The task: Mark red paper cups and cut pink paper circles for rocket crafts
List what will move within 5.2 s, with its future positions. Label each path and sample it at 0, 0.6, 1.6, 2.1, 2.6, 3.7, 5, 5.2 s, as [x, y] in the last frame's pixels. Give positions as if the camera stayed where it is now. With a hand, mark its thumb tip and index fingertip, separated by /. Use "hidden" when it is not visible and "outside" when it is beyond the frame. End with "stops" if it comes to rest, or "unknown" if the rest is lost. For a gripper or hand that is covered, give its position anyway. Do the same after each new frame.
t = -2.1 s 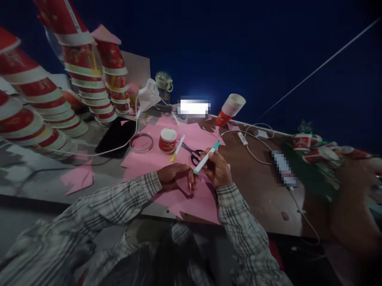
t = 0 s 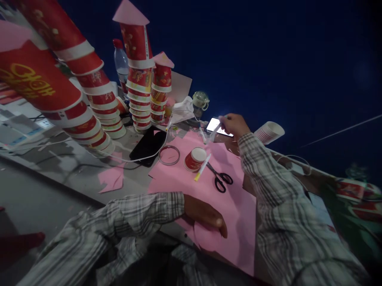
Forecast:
white marker with teal cap: [213, 135] [179, 131] stops
pink paper circle: [208, 237] [207, 235] [208, 235] [211, 235] [210, 236] [217, 205] [205, 185] [205, 188]
white glue stick: hidden hidden hidden hidden hidden [266, 172] [217, 184] [218, 188]
left hand: [222, 226]/[221, 242] [221, 226]/[222, 241] [218, 240]/[215, 248] [222, 233]/[217, 249] [223, 232]/[217, 247] [223, 191]/[225, 199] [223, 189]/[222, 182] [223, 198]/[224, 186]
right hand: [215, 118]/[219, 124] [216, 142]/[218, 145] [221, 178]/[220, 175] [219, 180]/[219, 173] [224, 178]/[223, 173] [269, 170]/[263, 167] [222, 192]/[220, 181] [226, 189]/[218, 184]

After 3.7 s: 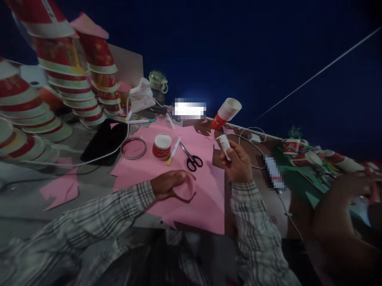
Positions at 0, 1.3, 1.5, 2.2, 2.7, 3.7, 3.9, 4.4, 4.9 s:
pink paper circle: [184, 188] [169, 172] [170, 176] [171, 176] [171, 177] [170, 174] [168, 171] [168, 172] [170, 174]
white glue stick: [225, 147] [182, 168] [183, 172] [185, 175] [182, 175] [183, 172] [181, 169] [181, 170] [182, 172]
left hand: [187, 174]/[193, 180] [186, 172]/[186, 165] [187, 180]/[188, 169] [187, 182]/[188, 173] [186, 182]/[188, 173] [186, 179]/[185, 172] stops
right hand: [227, 145]/[224, 143] [187, 175]/[187, 165] [190, 172]/[186, 167] [188, 165]/[189, 184] unknown

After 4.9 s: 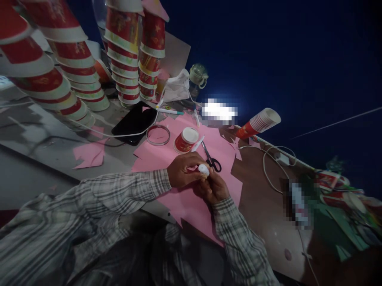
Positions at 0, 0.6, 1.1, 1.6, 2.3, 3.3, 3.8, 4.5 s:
pink paper circle: [192, 168] [195, 165] [194, 174] [197, 170] [199, 167] [196, 166] [198, 166] [201, 166]
white glue stick: [204, 170] [226, 161] [214, 176] [206, 171] [213, 171] [204, 169] [204, 169] [217, 163]
left hand: [209, 177]/[209, 170] [209, 171]/[208, 162] [204, 163]/[205, 165] [202, 158]/[204, 165] [202, 156]/[206, 156] [202, 153]/[197, 159] unknown
right hand: [209, 166]/[201, 175] [229, 165]/[222, 164] [211, 180]/[215, 175] [204, 173]/[205, 169] [208, 170]/[210, 168] [202, 169]/[203, 167] [203, 169]/[205, 166] [215, 165]/[217, 162]

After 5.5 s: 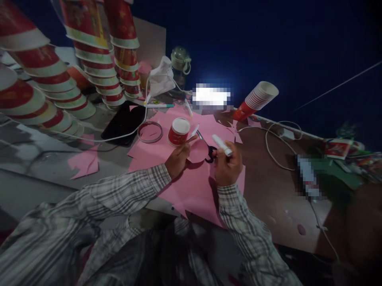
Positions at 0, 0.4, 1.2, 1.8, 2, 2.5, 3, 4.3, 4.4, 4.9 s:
pink paper circle: [200, 154] [200, 154] [194, 159] [194, 158] [194, 156] [193, 157] [193, 156] [197, 160] [197, 162] [193, 157]
white glue stick: [221, 145] [218, 143] [201, 159] [204, 157] [201, 155] [198, 156] [202, 154] [210, 146] [208, 146] [197, 158]
right hand: [220, 148]/[224, 141] [210, 150]/[219, 141] [199, 162]/[200, 157] [202, 160]/[203, 153] [200, 158]/[200, 153] [197, 159]/[196, 153] [200, 155]/[201, 151] [206, 152]/[210, 142] [204, 152]/[208, 142] [192, 161]/[192, 156]

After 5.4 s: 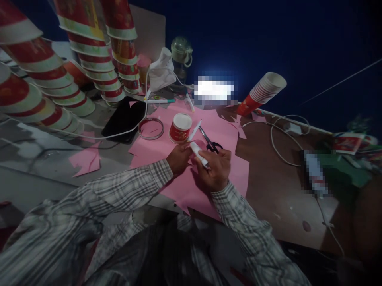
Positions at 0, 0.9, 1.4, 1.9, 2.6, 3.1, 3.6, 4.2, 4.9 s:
white glue stick: [199, 154] [217, 139] [217, 150] [214, 146] [221, 138] [216, 139] [205, 152] [221, 140] [216, 138]
left hand: [202, 147]/[198, 152] [209, 161]/[205, 142] [202, 146]/[199, 147] [201, 144]/[200, 143] [197, 140]/[199, 136] [205, 158]/[206, 144] [197, 146]/[197, 142] [197, 144]/[200, 142] [201, 149]/[202, 146]
right hand: [196, 156]/[196, 152] [212, 146]/[218, 136] [209, 154]/[213, 147] [210, 149]/[211, 145] [211, 147]/[222, 136] [211, 147]/[217, 136] [204, 158]/[203, 151] [214, 148]/[223, 137] [212, 148]/[219, 136]

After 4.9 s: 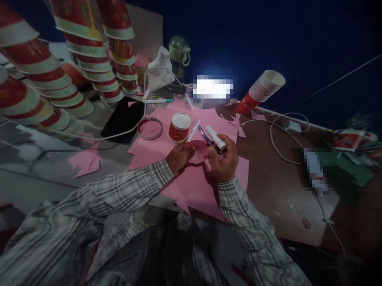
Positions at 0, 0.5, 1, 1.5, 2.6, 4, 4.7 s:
white glue stick: [215, 137] [200, 151] [200, 151] [215, 136] [198, 149] [214, 136] [221, 137]
right hand: [212, 147]/[218, 135] [198, 153]/[196, 147] [198, 153]/[197, 147] [208, 145]/[217, 134] [197, 153]/[195, 147] [207, 144]/[216, 134] [215, 146]/[221, 136]

